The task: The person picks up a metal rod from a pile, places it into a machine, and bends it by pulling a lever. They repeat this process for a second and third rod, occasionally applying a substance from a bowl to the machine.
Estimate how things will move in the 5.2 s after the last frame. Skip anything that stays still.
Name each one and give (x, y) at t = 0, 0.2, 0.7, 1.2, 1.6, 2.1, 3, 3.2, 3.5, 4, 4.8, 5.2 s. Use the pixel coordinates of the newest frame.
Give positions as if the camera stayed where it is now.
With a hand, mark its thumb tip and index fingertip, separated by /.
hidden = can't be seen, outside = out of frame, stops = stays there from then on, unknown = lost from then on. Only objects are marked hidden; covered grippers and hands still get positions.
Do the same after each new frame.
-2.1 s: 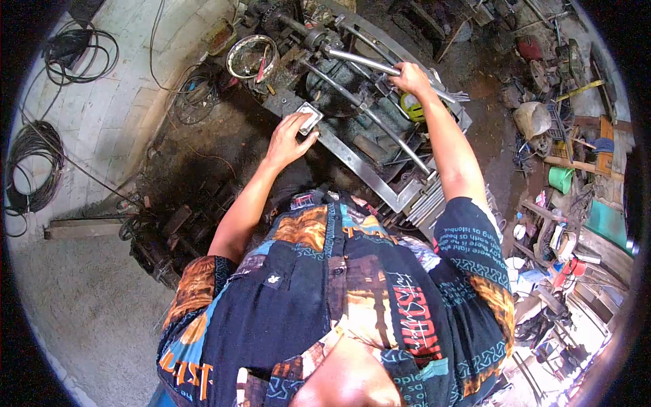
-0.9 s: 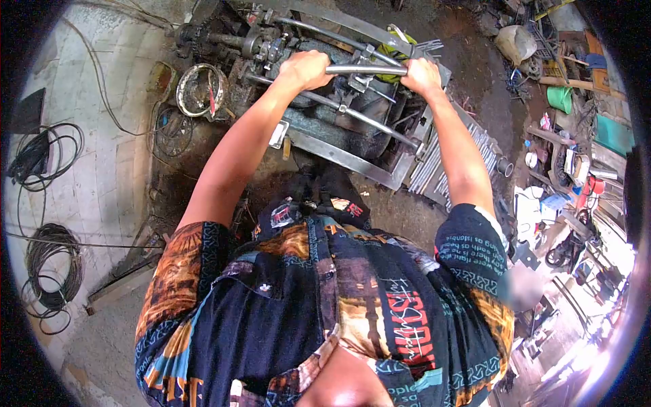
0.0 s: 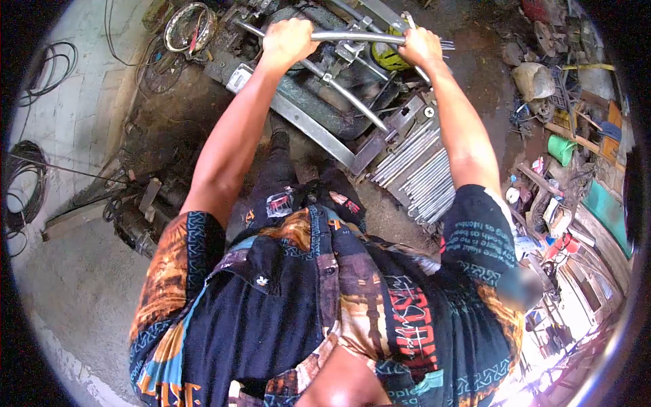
thick steel lever pipe: (356, 37) (352, 38) (363, 31) (370, 27) (386, 24) (397, 48) (397, 48) (397, 48) (397, 48) (385, 39) (413, 43) (413, 43)
thin shiny metal rod: (364, 63) (364, 63) (364, 63) (364, 63) (364, 63) (364, 63) (396, 68) (401, 72) (406, 75) (419, 95) (341, 57) (338, 45)
left hand: (317, 42)/(304, 35) (321, 52)/(305, 49) (342, 74)/(324, 73) (248, 38)/(258, 38) (259, 34)/(268, 34) (279, 42)/(283, 44) (278, 52)/(279, 52) (278, 51)/(278, 50) (290, 57)/(287, 53) (339, 59)/(331, 49) (274, 73)/(266, 56) (253, 56)/(248, 41)
right hand: (402, 46)/(406, 40) (403, 37)/(404, 31) (392, 8)/outside (362, 34)/(355, 22) (406, 69)/(409, 45) (406, 76)/(411, 68) (405, 78)/(403, 68) (408, 81)/(407, 69) (410, 82)/(409, 77) (431, 124)/(432, 120) (350, 80)/(353, 81) (349, 66)/(354, 65)

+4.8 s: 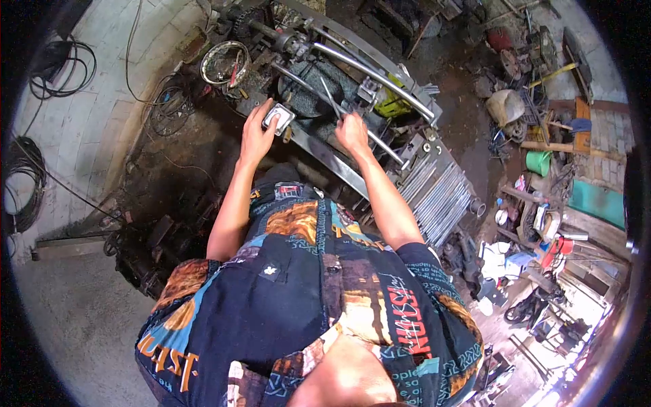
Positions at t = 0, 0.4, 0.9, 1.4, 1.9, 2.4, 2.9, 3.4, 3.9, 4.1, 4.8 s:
thin shiny metal rod: (333, 101) (282, 66) (248, 45) (263, 50) outside (599, 92) (593, 122) (551, 91) (573, 122) (578, 175) (512, 274)
left hand: (277, 114)/(270, 98) (259, 98)/(255, 85) (252, 84)/(245, 75) (230, 97)/(225, 91) (241, 36)/(255, 20) (299, 3)/outside (303, 20)/(331, 1) (323, 39)/(344, 18) (341, 52)/(361, 33) (355, 67)/(375, 51) (465, 203)/(463, 180)
right hand: (340, 122)/(343, 123) (338, 110)/(342, 109) (328, 99)/(328, 94) (313, 83)/(313, 81) (403, 42)/(404, 38) (473, 110)/(474, 103) (458, 104)/(457, 101) (416, 96)/(422, 98) (432, 104)/(435, 103) (449, 131)/(449, 128) (464, 252)/(464, 251)

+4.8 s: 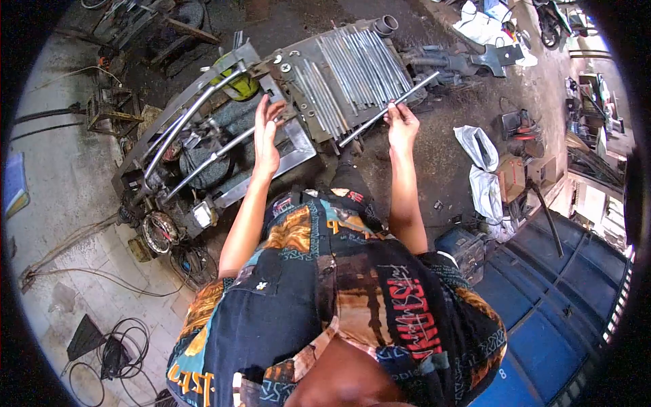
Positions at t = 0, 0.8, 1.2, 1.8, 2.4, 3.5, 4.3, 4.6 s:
thin shiny metal rod: (390, 107) (399, 62) (393, 57) hidden hidden hidden hidden hidden
left hand: (272, 122)/(265, 96) (387, 78)/(370, 70) (380, 84)/(361, 75) (339, 92)/(319, 85) (297, 139)/(281, 128) (308, 149)/(288, 140) (304, 162)/(283, 153) (298, 170)/(278, 161)
right hand: (391, 103)/(391, 101) (394, 61)/(395, 62) (391, 60)/(390, 59) (363, 78)/(361, 74) (336, 112)/(335, 108) (327, 100)/(325, 97) (318, 93)/(318, 92) (315, 97)/(321, 94)

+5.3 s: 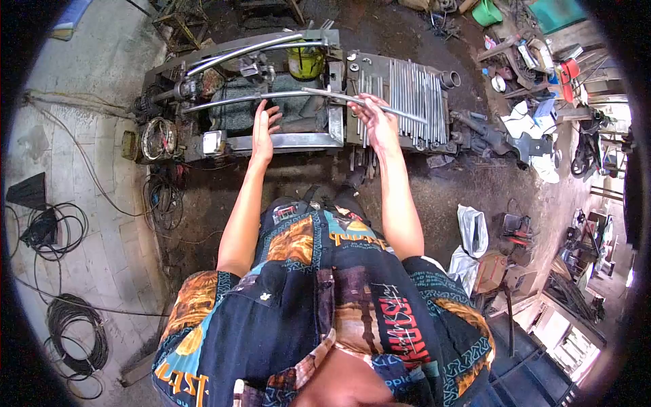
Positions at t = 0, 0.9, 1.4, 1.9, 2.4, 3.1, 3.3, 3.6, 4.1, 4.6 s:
thin dull metal rod: (366, 103) (256, 108) (268, 128) (285, 129) (233, 127) (242, 132) (251, 135) (254, 136) (250, 123) (254, 124)
left hand: (261, 109)/(265, 100) (124, 116)/(155, 58) (135, 112)/(172, 50) (130, 137)/(148, 112) (210, 129)/(228, 115) (192, 150)/(201, 138) (196, 155)/(206, 143) (198, 157)/(207, 147) (204, 141)/(217, 132) (268, 122)/(274, 119)
right hand: (367, 98)/(360, 95) (307, 114)/(291, 106) (312, 131)/(296, 122) (323, 129)/(310, 120) (242, 129)/(235, 102) (488, 125)/(386, 26) (504, 103)/outside (481, 74)/outside (338, 91)/(332, 83) (280, 135)/(274, 119)

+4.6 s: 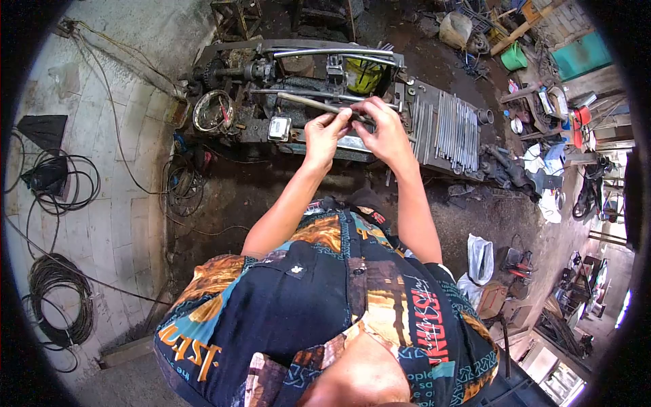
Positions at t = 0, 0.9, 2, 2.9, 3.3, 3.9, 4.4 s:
thin dull metal rod: (338, 110) (384, 109) (379, 89) (358, 85) (348, 83) (336, 84) (336, 84)
left hand: (346, 112)/(349, 112) (325, 87)/(317, 84) (306, 60)/(306, 41) (293, 69)/(282, 50) (292, 74)/(281, 53) (287, 82)/(272, 62) (275, 94)/(256, 80)
right hand: (358, 122)/(357, 109) (394, 109)/(393, 106) (369, 83)/(368, 82) (355, 85)/(352, 74) (354, 84)/(353, 77) (350, 78)/(354, 72) (356, 85)/(356, 78)

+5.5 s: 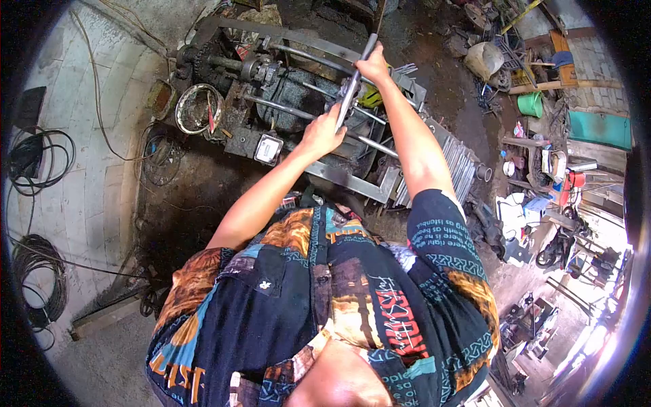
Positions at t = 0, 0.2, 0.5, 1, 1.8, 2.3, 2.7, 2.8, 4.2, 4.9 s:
thick steel lever pipe: (354, 83) (350, 82) (341, 83) (344, 76) (327, 73) hidden hidden hidden (366, 86) (366, 86)
left hand: (346, 130)/(338, 101) (340, 127)/(331, 102) (311, 117)/(309, 105) (297, 99)/(293, 89) (297, 89)/(289, 82) unknown
right hand: (355, 60)/(377, 42) (358, 47)/(363, 44) (399, 44)/(382, 50) (405, 56)/(398, 61) (402, 52)/(403, 61) unknown

